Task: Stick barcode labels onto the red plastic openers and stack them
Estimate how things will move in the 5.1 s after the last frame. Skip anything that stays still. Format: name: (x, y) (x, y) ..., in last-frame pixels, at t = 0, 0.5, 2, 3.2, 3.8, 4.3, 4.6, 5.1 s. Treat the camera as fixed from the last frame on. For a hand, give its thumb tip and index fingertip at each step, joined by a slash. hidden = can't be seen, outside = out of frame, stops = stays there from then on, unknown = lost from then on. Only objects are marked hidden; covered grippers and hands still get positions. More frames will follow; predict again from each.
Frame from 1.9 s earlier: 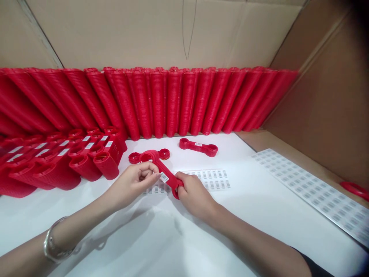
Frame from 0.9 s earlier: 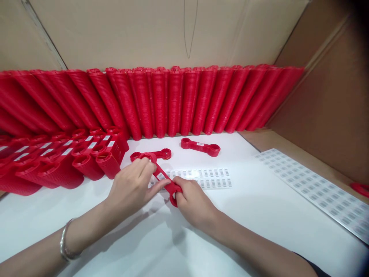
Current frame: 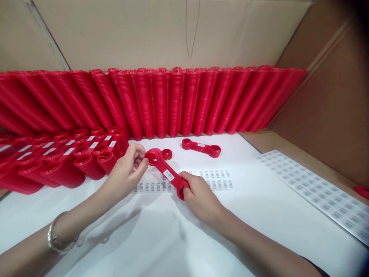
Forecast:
bunch of red plastic openers: (167, 172) (172, 179) (172, 184) (175, 177) (175, 179) (172, 186) stops
left hand: (147, 160)/(145, 157) (158, 173)/(158, 174) (170, 172)/(166, 178) (161, 165)/(157, 169) (169, 170)/(165, 175) (175, 168)/(172, 174) (175, 170)/(172, 175) (178, 174)/(166, 175)
right hand: (187, 190)/(181, 192) (191, 185)/(183, 186) (189, 191)/(184, 192) (196, 183)/(188, 183) (196, 187)/(191, 186) (193, 189)/(188, 190) stops

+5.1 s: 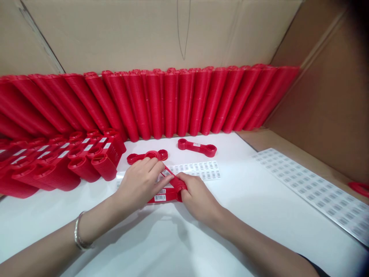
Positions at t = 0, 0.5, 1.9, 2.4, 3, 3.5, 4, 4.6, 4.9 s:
bunch of red plastic openers: (166, 186) (164, 183) (169, 182) (169, 183) (168, 184) (169, 179) (176, 176) stops
left hand: (170, 175)/(159, 176) (152, 155)/(153, 148) (170, 168)/(166, 174) (172, 166)/(168, 173) (171, 163)/(159, 149) (153, 157)/(158, 152) (166, 166)/(167, 166) (165, 168)/(168, 167) (165, 168)/(166, 171)
right hand: (185, 192)/(180, 192) (188, 190)/(179, 190) (192, 185)/(187, 186) (191, 187)/(182, 188) (189, 188)/(183, 189) (193, 183)/(185, 184) (196, 180)/(189, 180) (195, 181)/(186, 180) (196, 183)/(191, 183)

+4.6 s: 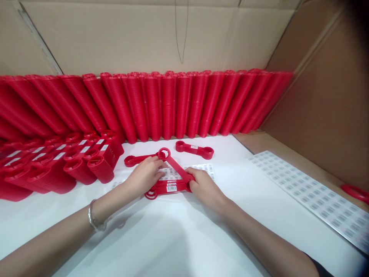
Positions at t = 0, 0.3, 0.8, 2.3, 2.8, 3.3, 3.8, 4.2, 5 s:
bunch of red plastic openers: (171, 181) (171, 181) (172, 182) (171, 184) (170, 184) (167, 186) (172, 178) (179, 178) (177, 180)
narrow barcode label sheet: (168, 174) (169, 176) (169, 176) (170, 178) (170, 178) (170, 178) (170, 178) (176, 170) (175, 172)
left hand: (162, 171)/(166, 169) (163, 170)/(164, 173) (164, 171)/(166, 174) (174, 166)/(169, 172) (172, 169)/(169, 173) (166, 158)/(158, 149) (156, 157)/(162, 153) (171, 165)/(169, 167) (169, 168)/(172, 169)
right hand: (192, 184)/(183, 183) (193, 185)/(188, 185) (192, 185)/(186, 186) (192, 188)/(185, 188) (191, 189)/(184, 188) (190, 191)/(183, 191) (196, 183)/(188, 184) (199, 182)/(193, 182) (198, 183)/(192, 184)

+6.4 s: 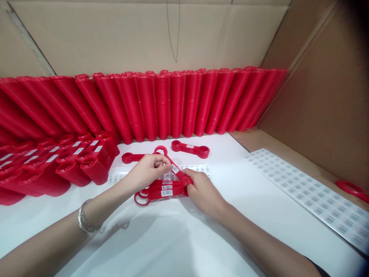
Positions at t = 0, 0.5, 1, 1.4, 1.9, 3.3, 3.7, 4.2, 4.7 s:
bunch of red plastic openers: (167, 185) (169, 187) (166, 185) (172, 181) (176, 180) (173, 185) (173, 185) (171, 186) (174, 180)
narrow barcode label sheet: (166, 176) (166, 176) (166, 176) (166, 176) (174, 171) (174, 175) stops
left hand: (173, 166)/(171, 171) (174, 169)/(167, 171) (166, 156)/(160, 145) (157, 159)/(161, 156) (169, 167)/(170, 169) (180, 165)/(177, 170) (179, 167)/(174, 170) (173, 158)/(163, 142) (159, 156)/(163, 154)
right hand: (191, 187)/(187, 187) (190, 188)/(185, 188) (191, 188)/(182, 188) (196, 183)/(186, 182) (197, 183)/(188, 181) (196, 187)/(186, 186) (195, 188)/(185, 185) (195, 189)/(182, 186) (198, 184)/(184, 179)

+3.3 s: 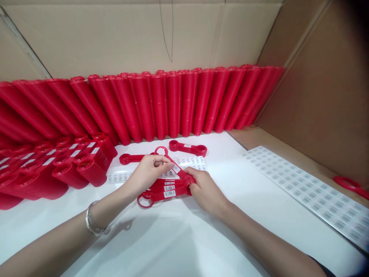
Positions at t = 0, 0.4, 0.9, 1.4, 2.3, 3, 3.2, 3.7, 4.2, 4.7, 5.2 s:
bunch of red plastic openers: (170, 185) (170, 185) (168, 186) (171, 180) (179, 178) (175, 182) (175, 182) (176, 183) (175, 183) (180, 176) (181, 183)
narrow barcode label sheet: (165, 175) (165, 175) (165, 175) (165, 175) (177, 169) (173, 170) stops
left hand: (176, 164)/(174, 170) (175, 167)/(171, 170) (170, 157)/(160, 142) (155, 156)/(160, 154) (170, 165)/(172, 169) (181, 161)/(178, 166) (181, 161)/(178, 167) (183, 163)/(176, 164) (171, 150)/(168, 146) (169, 159)/(167, 163) (169, 174)/(176, 169)
right hand: (193, 186)/(183, 185) (192, 187)/(182, 185) (191, 188)/(179, 186) (195, 183)/(181, 179) (199, 178)/(191, 178) (199, 183)/(193, 181) (200, 183)/(192, 181) (199, 184)/(188, 181) (199, 184)/(186, 181) (203, 179)/(189, 175) (200, 181)/(191, 180)

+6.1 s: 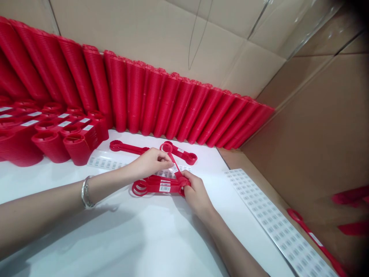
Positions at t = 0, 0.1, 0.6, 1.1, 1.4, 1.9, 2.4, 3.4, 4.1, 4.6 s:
bunch of red plastic openers: (165, 184) (164, 184) (163, 185) (163, 186) (164, 186) (162, 188) (173, 181) (161, 217) (180, 140) (176, 149)
left hand: (175, 165)/(171, 170) (175, 165)/(172, 171) (175, 165)/(172, 171) (174, 166)/(170, 172) (177, 172)/(169, 165) (174, 158)/(171, 147) (171, 161)/(167, 160) (145, 220)/(145, 218) (141, 145)/(145, 139) (131, 153)/(133, 153)
right hand: (185, 187)/(178, 184) (185, 187)/(178, 185) (185, 188)/(177, 185) (186, 190)/(177, 185) (186, 191)/(174, 184) (185, 190)/(175, 185) (194, 187)/(184, 180) (172, 234)/(164, 215) (179, 149)/(182, 150) (174, 150)/(176, 149)

